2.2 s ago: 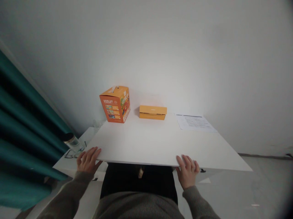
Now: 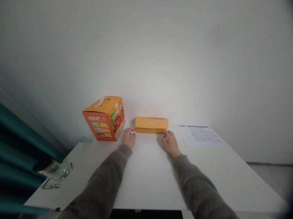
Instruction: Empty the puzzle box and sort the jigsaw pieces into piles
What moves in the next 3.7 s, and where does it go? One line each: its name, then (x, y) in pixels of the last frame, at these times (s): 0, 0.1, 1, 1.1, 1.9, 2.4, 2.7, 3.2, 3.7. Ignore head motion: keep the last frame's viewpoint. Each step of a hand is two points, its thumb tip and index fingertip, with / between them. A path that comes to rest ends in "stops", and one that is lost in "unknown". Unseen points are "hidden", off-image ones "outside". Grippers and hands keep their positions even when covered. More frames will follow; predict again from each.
flat orange puzzle box: (152, 125) (152, 125) (149, 127) (149, 129) (148, 132) stops
colorful jigsaw pieces: hidden hidden (147, 129) (147, 129) (147, 129) (147, 129) (144, 138) (146, 137) (149, 132)
left hand: (133, 135)/(136, 131) (134, 134)/(135, 127) (135, 136)/(135, 136) (135, 137)/(134, 139) (135, 135)/(136, 127) (134, 138)/(136, 130) (135, 137)/(139, 132) (141, 135)/(147, 132) (142, 128)/(147, 125)
right hand: (165, 138)/(162, 135) (164, 137)/(161, 134) (163, 128)/(161, 119) (164, 127)/(162, 119) (161, 130)/(160, 124) (151, 144)/(147, 135) (151, 142)/(149, 137) (152, 140)/(147, 136) (155, 134)/(150, 131)

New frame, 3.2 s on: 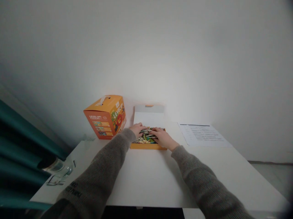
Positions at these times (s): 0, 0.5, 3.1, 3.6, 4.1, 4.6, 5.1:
colorful jigsaw pieces: (147, 135) (150, 130) (149, 154) (146, 154) (145, 154) (150, 154) (149, 154)
left hand: (142, 133)/(148, 130) (143, 126)/(149, 123) unknown
right hand: (154, 138)/(149, 134) (157, 132)/(152, 129) (156, 130)/(156, 133) (150, 153)/(145, 148) (148, 154)/(146, 150) (162, 132)/(158, 130) (151, 139)/(149, 130)

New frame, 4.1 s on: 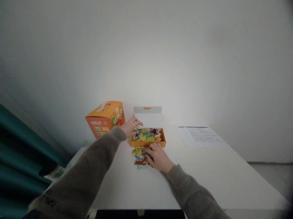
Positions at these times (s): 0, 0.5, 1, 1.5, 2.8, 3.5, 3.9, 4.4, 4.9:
left hand: (136, 132)/(142, 126) (137, 160)/(145, 153) (139, 159)/(143, 146) (143, 139)/(143, 138) unknown
right hand: (147, 155)/(144, 152) (160, 135)/(156, 133) (150, 142)/(148, 133) (150, 141)/(148, 132) (154, 138)/(153, 136) (148, 155)/(147, 146) (157, 144)/(152, 139) (152, 133)/(152, 129) (149, 140)/(149, 131)

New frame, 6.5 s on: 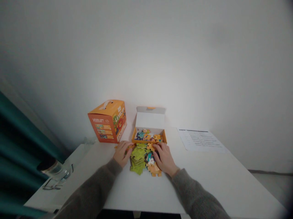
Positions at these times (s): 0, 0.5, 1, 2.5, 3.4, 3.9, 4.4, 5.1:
left hand: (130, 148)/(134, 145) (142, 137)/(149, 132) (146, 140)/(149, 136) (135, 143)/(140, 137) (132, 139)/(137, 135) (132, 139)/(137, 135) (132, 140)/(136, 133) (139, 135)/(142, 135)
right hand: (154, 152)/(152, 147) (156, 152)/(154, 147) (157, 151)/(154, 147) (156, 133)/(153, 132) (138, 135)/(140, 131) (136, 136)/(137, 135) unknown

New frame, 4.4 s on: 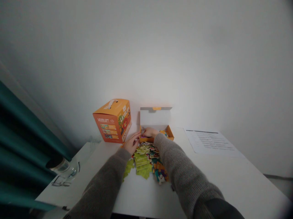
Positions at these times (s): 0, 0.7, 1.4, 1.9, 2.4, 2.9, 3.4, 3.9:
colorful jigsaw pieces: (148, 161) (156, 160) (165, 163) (165, 163) (165, 163) (165, 163) (161, 162) (155, 160)
left hand: (138, 141)/(142, 134) (146, 137)/(149, 137) unknown

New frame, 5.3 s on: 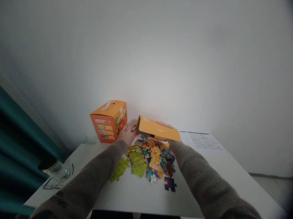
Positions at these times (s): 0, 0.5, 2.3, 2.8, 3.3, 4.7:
flat orange puzzle box: (157, 130) (149, 127) (149, 125) (146, 124) (140, 123) (139, 124)
right hand: (157, 129)/(156, 125) (154, 139)/(152, 141) (162, 127)/(163, 121) (158, 123)/(159, 120) (153, 127)/(155, 120) (158, 187)/(155, 162)

